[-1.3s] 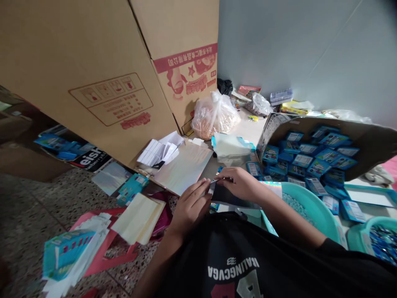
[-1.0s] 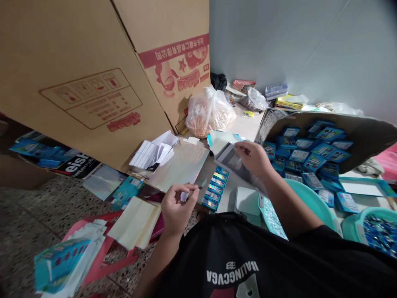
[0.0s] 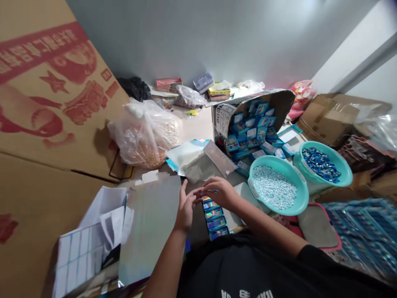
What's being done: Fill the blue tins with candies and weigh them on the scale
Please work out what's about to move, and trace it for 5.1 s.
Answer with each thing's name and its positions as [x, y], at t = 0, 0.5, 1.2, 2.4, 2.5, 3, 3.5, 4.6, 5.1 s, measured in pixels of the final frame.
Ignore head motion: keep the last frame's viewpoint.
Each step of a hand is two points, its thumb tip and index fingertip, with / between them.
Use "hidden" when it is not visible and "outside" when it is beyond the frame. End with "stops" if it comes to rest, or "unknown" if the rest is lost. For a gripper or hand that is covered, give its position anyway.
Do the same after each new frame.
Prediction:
small holographic sticker: [200, 196] [200, 189] [204, 197] [203, 190] [204, 189] [206, 188] [206, 188] hidden hidden
left hand: [194, 192]/[186, 180] [200, 190]/[202, 189] [202, 195]/[201, 200] [197, 186]/[198, 186] [197, 186]/[198, 186] [200, 189]/[201, 190] [192, 194]/[189, 191] unknown
right hand: [201, 192]/[201, 193] [210, 171]/[206, 177] [210, 189]/[210, 190] [207, 183]/[208, 184] [207, 183]/[208, 184] [209, 182]/[212, 179] [213, 181]/[213, 181] [196, 171]/[195, 170] [201, 161]/[201, 160]

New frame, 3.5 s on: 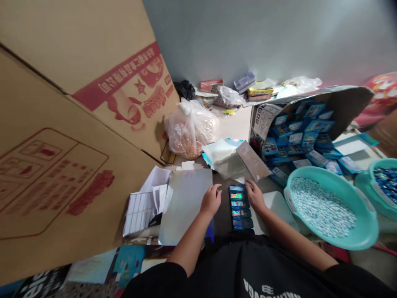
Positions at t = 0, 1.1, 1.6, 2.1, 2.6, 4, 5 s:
clear plastic sleeve: hidden hidden [227, 160] [243, 212] [266, 223] [321, 252] [277, 283]
right hand: [244, 182]/[244, 182] [228, 169]/[228, 168] [234, 160]/[235, 159] [268, 218]/[267, 207] [302, 214]/[283, 205] [336, 235]/[293, 252] [277, 287]/[247, 272]

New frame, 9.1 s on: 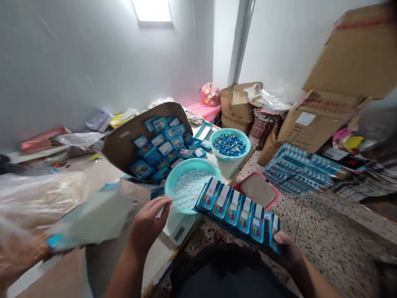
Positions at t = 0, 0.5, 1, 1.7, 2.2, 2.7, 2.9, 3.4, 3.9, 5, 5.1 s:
card of blue tins: [238, 215] [251, 213] [225, 216] [220, 223] [221, 220] [219, 218] [216, 222] [215, 225] [216, 207] [212, 212] [212, 211]
clear plastic sleeve: [180, 203] [191, 206] [176, 220] [171, 217] [170, 217] [180, 219] [178, 217] [176, 202] [170, 176] [199, 192] [197, 192]
left hand: [168, 205]/[171, 202] [183, 203]/[189, 197] [177, 213]/[179, 215] [190, 209]/[192, 206] [196, 210]/[196, 203] [186, 206]/[187, 204] [183, 196]/[182, 199] [193, 205]/[194, 204] [201, 193]/[205, 192] [205, 203]/[209, 201] [205, 201]/[208, 200]
right hand: [271, 238]/[249, 225] [281, 236]/[259, 223] [247, 244]/[234, 222] [240, 252]/[230, 227] [243, 247]/[233, 222] [244, 244]/[232, 218] [242, 246]/[233, 216] [240, 248]/[234, 217] [237, 239]/[230, 213] [226, 217]/[230, 219] [226, 215]/[230, 218]

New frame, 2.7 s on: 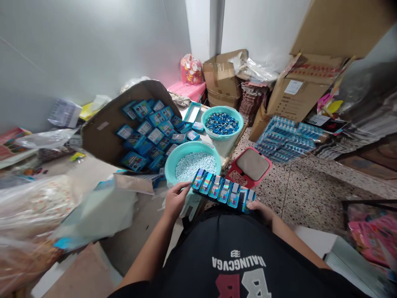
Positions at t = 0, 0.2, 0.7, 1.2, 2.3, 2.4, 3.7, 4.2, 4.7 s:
card of blue tins: [223, 191] [220, 195] [220, 198] [219, 183] [216, 188] [215, 187] [214, 192] [213, 188] [212, 186]
clear plastic sleeve: [186, 199] [184, 198] [179, 184] [169, 160] [200, 171] [199, 172] [207, 179] [205, 176] [202, 174]
left hand: [190, 186]/[190, 184] [185, 179]/[185, 181] [197, 184]/[198, 183] [204, 170]/[208, 169] [208, 180]/[211, 179] [207, 179]/[211, 178] [201, 187]/[196, 181] [199, 189]/[193, 180] [204, 182]/[204, 174]
right hand: [249, 207]/[235, 189] [248, 208]/[235, 187] [246, 210]/[236, 187] [243, 204]/[233, 184] [230, 189]/[232, 191] [229, 188]/[232, 190] [216, 176]/[211, 168] [214, 174]/[208, 172] [213, 174]/[207, 172]

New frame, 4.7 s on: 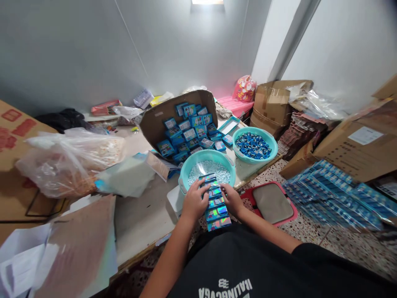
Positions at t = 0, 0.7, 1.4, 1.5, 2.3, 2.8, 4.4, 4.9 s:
card of blue tins: [215, 202] [214, 203] [212, 193] [211, 193] [200, 195] [190, 201] [160, 239] [152, 229]
clear plastic sleeve: [211, 186] [211, 185] [210, 186] [210, 183] [196, 182] [184, 187] [157, 231] [149, 224]
left hand: [208, 194]/[212, 187] [206, 201]/[202, 190] [203, 195]/[202, 194] [203, 195]/[202, 195] [182, 188]/[177, 185] [166, 198]/[175, 194] [143, 262]/[146, 250] unknown
right hand: [221, 191]/[216, 186] [217, 190]/[219, 191] [217, 193]/[219, 192] [217, 192]/[219, 191] [207, 193]/[202, 179] [192, 199]/[191, 176] [169, 251]/[166, 237] [159, 249]/[155, 241]

